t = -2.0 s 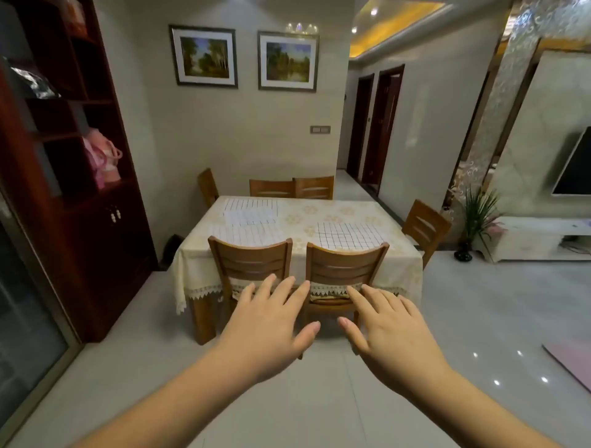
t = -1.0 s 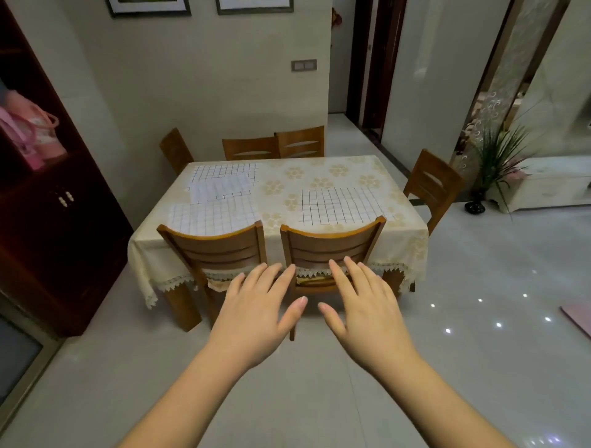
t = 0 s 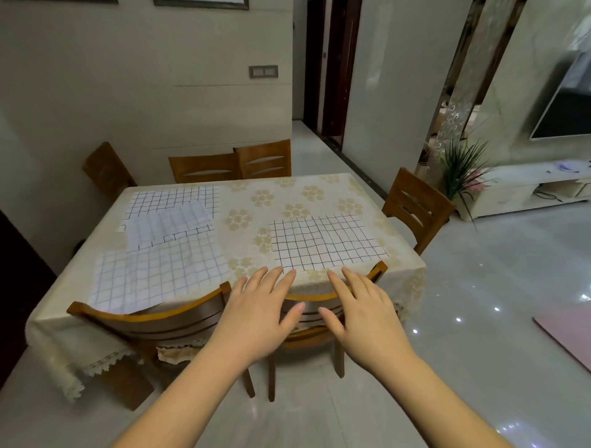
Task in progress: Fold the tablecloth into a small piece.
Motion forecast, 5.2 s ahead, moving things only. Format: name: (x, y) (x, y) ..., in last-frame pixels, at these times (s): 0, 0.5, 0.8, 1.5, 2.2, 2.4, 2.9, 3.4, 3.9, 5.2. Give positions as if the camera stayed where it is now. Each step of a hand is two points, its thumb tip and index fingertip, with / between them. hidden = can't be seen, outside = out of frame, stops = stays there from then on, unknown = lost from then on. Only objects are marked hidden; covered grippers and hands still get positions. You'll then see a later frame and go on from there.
white cloth with black grid pattern: (324, 242) (324, 242) (324, 242) (324, 242) (323, 239) (324, 242) (320, 245) (308, 249) (304, 245) (286, 222)
left hand: (303, 302)/(296, 263) (322, 239)/(315, 223) (316, 228)/(313, 217) (295, 221)/(298, 219) (310, 233)/(321, 224) (316, 236)/(328, 225) (311, 237)/(318, 230) (291, 240)/(298, 236) (293, 231)/(295, 229) (271, 192)/(270, 194)
right hand: (321, 306)/(331, 272) (334, 250)/(339, 239) (322, 239)/(328, 221) (301, 238)/(312, 227) (314, 246)/(332, 238) (317, 245)/(336, 237) (319, 245)/(336, 239) (317, 252)/(320, 247) (315, 247)/(316, 248) (322, 220)/(324, 219)

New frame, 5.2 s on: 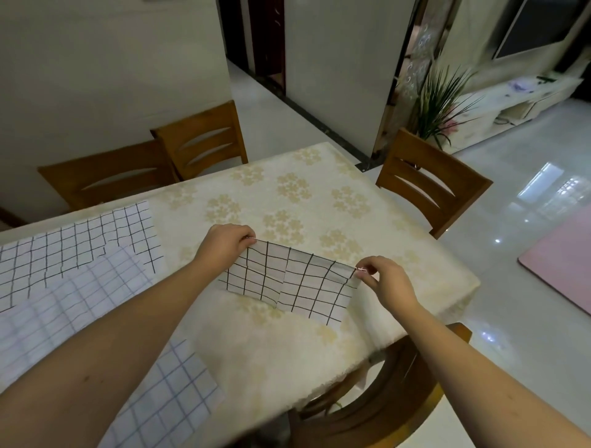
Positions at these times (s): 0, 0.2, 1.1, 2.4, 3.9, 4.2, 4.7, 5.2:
white cloth with black grid pattern: (291, 280) (287, 283) (292, 282) (300, 290) (309, 276) (308, 277) (310, 279) (303, 283)
left hand: (253, 237)/(252, 238) (245, 242)/(245, 242) (242, 252)/(241, 253) (244, 251)/(240, 250) (282, 267)/(282, 258) (316, 284)/(304, 270) (312, 295)/(302, 274) (289, 293)/(299, 270)
right hand: (356, 273)/(358, 270) (351, 280)/(353, 274) (365, 257)/(358, 257) (376, 256)/(370, 257) (326, 252)/(319, 244) (309, 259)/(308, 245) (329, 268)/(329, 254) (331, 297)/(339, 293)

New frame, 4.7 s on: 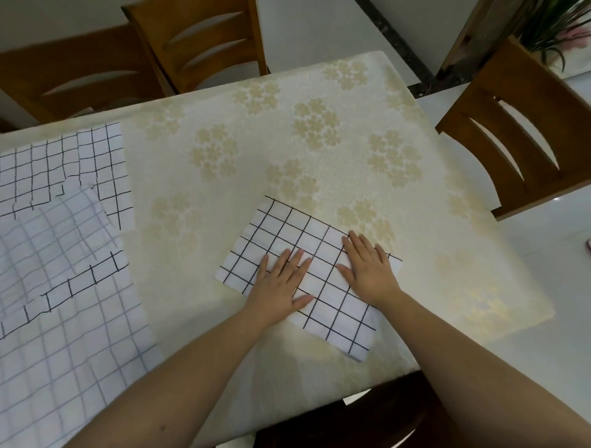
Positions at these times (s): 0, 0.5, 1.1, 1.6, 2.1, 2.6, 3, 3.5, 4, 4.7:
white cloth with black grid pattern: (312, 274) (302, 278) (305, 277) (307, 276) (304, 286) (288, 305) (285, 332) (299, 316) stops
left hand: (311, 294)/(304, 259) (283, 283)/(301, 254) (255, 281)/(247, 278) (258, 276)/(252, 275) (247, 275)/(247, 261) (220, 277)/(224, 274) (218, 274)/(226, 278) (237, 260)/(234, 246) (287, 299)/(285, 275) (275, 287)/(270, 267)
right hand: (342, 263)/(347, 237) (336, 305)/(349, 295) (349, 257)/(353, 256) (354, 253)/(352, 253) (359, 263)/(359, 252) (358, 292)/(363, 292) (363, 304)/(364, 305) (351, 277)/(367, 254) (298, 297)/(300, 273) (344, 299)/(359, 275)

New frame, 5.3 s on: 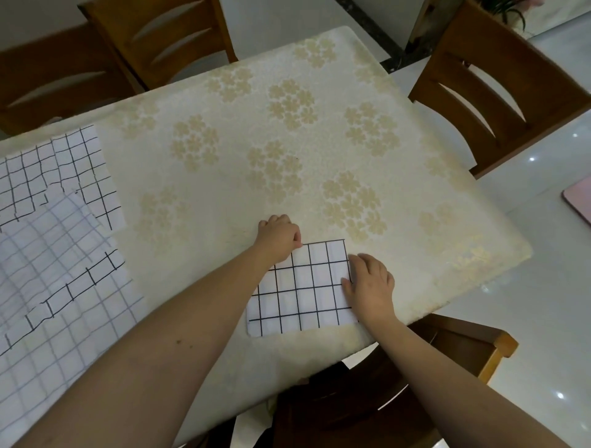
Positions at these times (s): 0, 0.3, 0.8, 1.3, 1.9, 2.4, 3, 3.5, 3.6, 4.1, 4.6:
white cloth with black grid pattern: (301, 288) (294, 282) (275, 269) (270, 279) (304, 290) (301, 279) (302, 281) (301, 282) (302, 276) (302, 281) (339, 320)
left hand: (301, 239)/(298, 239) (280, 236)/(279, 236) (255, 230)/(262, 228) (246, 258)/(248, 245) (264, 264)/(268, 255) (279, 272)/(285, 253) (267, 271)/(273, 256) (267, 263)/(265, 259) (266, 262)/(261, 261) (263, 271)/(264, 273) (292, 332)/(286, 319)
right hand: (346, 282)/(351, 260) (347, 269)/(348, 249) (290, 288)/(300, 270) (302, 286)/(302, 282) (342, 272)/(340, 255) (303, 280)/(304, 253) (331, 265)/(328, 252) (325, 256)/(331, 250) (327, 251)/(334, 249) (330, 259)/(325, 259) (373, 302)/(366, 289)

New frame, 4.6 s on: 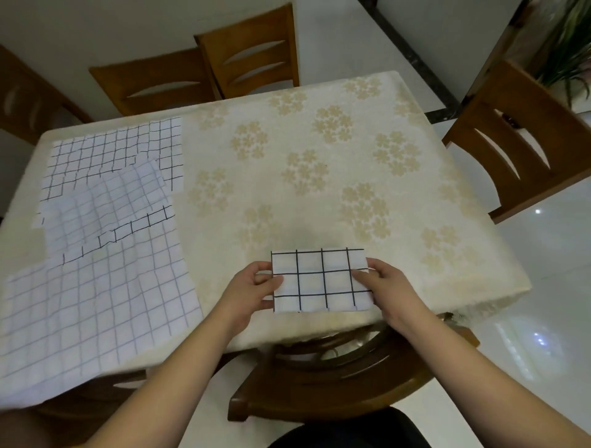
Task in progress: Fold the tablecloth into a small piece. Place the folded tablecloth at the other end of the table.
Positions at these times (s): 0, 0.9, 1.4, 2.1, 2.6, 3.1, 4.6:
white cloth with black grid pattern: (321, 280) outside outside outside outside outside outside
left hand: (282, 277)/(280, 269) (458, 424)/(457, 415) outside outside outside outside outside
right hand: (353, 272)/(350, 263) outside outside outside outside outside outside

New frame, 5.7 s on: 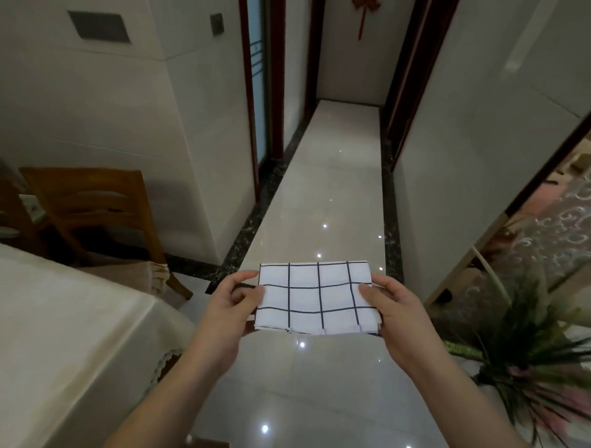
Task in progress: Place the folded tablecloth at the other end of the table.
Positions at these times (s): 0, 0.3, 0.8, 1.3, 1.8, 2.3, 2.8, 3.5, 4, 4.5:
white cloth with black grid pattern: (317, 297) (292, 237) (270, 182) (210, 179) (105, 213) (62, 257) (76, 302) (90, 324) (91, 328) (90, 329)
left hand: (262, 286)/(259, 271) (244, 231)/(242, 219) (232, 179)/(227, 171) (171, 188)/(167, 179) (57, 231)/(51, 221) (13, 285)/(2, 278) (31, 336)/(23, 330) (52, 359)/(37, 362) (84, 334)/(63, 333) (84, 346)/(45, 354)
right hand: (360, 288)/(360, 276) (331, 229)/(331, 220) (298, 176)/(295, 170) (232, 166)/(228, 162) (133, 195)/(128, 193) (88, 237)/(82, 236) (98, 279)/(95, 282) (105, 285)/(104, 284) (91, 328)/(92, 323) (97, 309)/(83, 296)

